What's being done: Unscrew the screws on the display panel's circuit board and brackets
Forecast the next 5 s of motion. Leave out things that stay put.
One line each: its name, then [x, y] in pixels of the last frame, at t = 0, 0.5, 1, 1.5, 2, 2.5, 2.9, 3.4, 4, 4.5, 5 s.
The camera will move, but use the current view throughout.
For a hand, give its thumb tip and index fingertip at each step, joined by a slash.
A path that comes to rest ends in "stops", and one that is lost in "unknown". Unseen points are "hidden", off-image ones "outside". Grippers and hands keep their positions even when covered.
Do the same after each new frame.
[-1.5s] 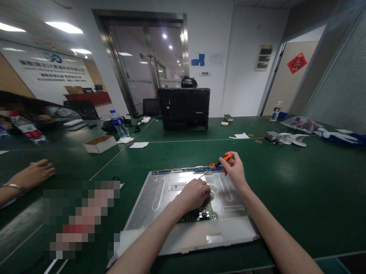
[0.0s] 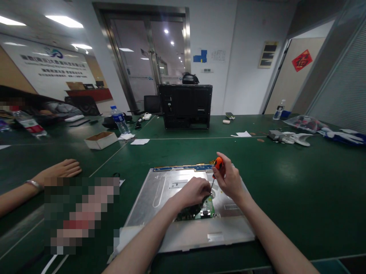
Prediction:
right hand: [215, 167]/[215, 154] [213, 169]/[213, 157] [209, 171]/[212, 159] [208, 172]/[212, 160] [210, 172]/[211, 158] [208, 172]/[210, 159] [211, 172]/[211, 158] [210, 173]/[211, 159] stops

